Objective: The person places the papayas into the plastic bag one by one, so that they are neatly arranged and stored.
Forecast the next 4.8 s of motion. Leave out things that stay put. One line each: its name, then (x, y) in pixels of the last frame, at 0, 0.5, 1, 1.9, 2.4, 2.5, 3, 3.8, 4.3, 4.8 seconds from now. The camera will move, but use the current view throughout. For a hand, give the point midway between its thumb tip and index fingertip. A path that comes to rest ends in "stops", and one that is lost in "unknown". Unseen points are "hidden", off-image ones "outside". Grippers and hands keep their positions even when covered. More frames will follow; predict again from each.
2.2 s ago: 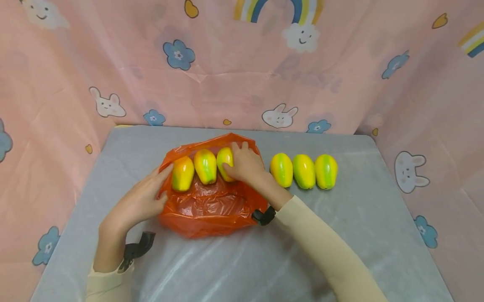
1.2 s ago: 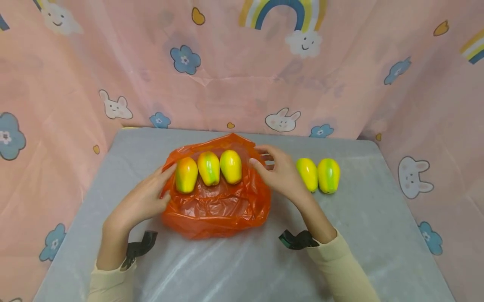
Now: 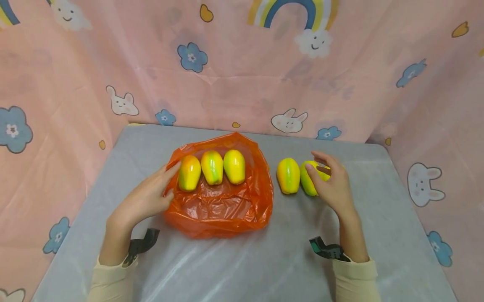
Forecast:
yellow-green papaya: (327, 173) (327, 173) (327, 173) (333, 178) (334, 178) (334, 178) (336, 177) (336, 168) (313, 163) (291, 163)
right hand: (315, 160) (329, 159) (337, 162) (341, 168) (341, 169) (342, 169) (345, 167) (345, 160) (324, 155) (303, 155)

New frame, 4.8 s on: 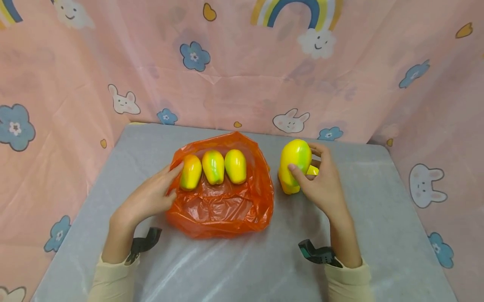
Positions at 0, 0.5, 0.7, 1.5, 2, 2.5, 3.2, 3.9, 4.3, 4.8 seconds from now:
yellow-green papaya: (295, 163) (269, 165) (259, 169) (225, 182) (206, 190) (198, 200) (194, 204) (194, 205) stops
right hand: (305, 156) (279, 160) (267, 163) (233, 175) (214, 182) (205, 191) (200, 199) (199, 200) (201, 198) (203, 195)

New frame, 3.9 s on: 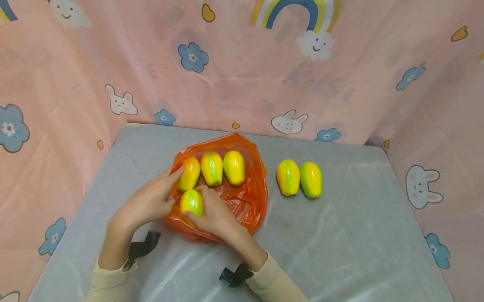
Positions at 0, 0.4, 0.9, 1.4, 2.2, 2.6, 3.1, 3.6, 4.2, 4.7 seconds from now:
right hand: (197, 202) (199, 200) (201, 197) (205, 189) (239, 172) (265, 166) (295, 163) (307, 161) (315, 164) (316, 168)

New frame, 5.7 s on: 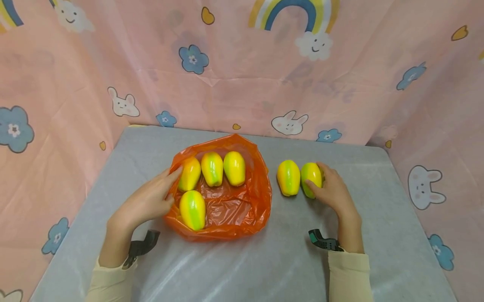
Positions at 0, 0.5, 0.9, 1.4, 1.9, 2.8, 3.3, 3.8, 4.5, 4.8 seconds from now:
yellow-green papaya: (311, 180) (314, 177) (314, 174) (315, 168) (302, 165) (255, 167) (232, 175) (220, 191) (216, 201) (216, 202)
right hand: (318, 172) (321, 170) (322, 167) (322, 162) (310, 158) (262, 162) (241, 170) (227, 185) (223, 194) (223, 196)

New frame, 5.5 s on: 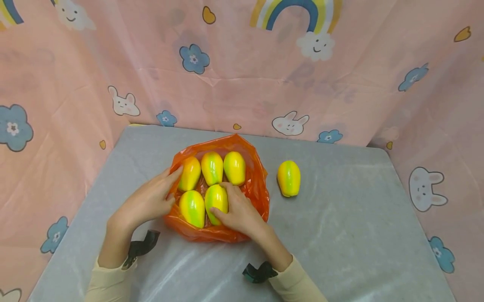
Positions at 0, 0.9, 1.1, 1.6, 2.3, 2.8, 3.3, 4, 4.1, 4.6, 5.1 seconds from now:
right hand: (222, 197) (227, 188) (230, 185) (251, 176) (295, 160) (295, 166) (294, 168) stops

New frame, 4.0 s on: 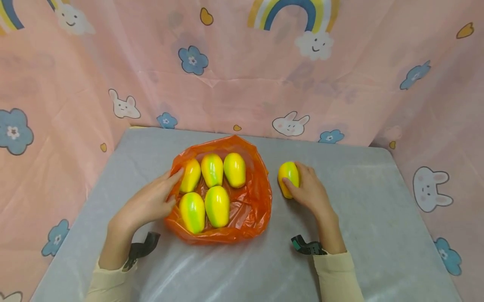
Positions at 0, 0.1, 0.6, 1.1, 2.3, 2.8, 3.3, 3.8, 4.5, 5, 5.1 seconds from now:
yellow-green papaya: (288, 179) (288, 179) (287, 179) (287, 179) (287, 179) (289, 176) (290, 171) (290, 168) (263, 176) (237, 192) (237, 194)
right hand: (296, 171) (296, 171) (295, 171) (294, 170) (294, 172) (296, 170) (298, 165) (298, 162) (274, 169) (246, 184) (245, 186)

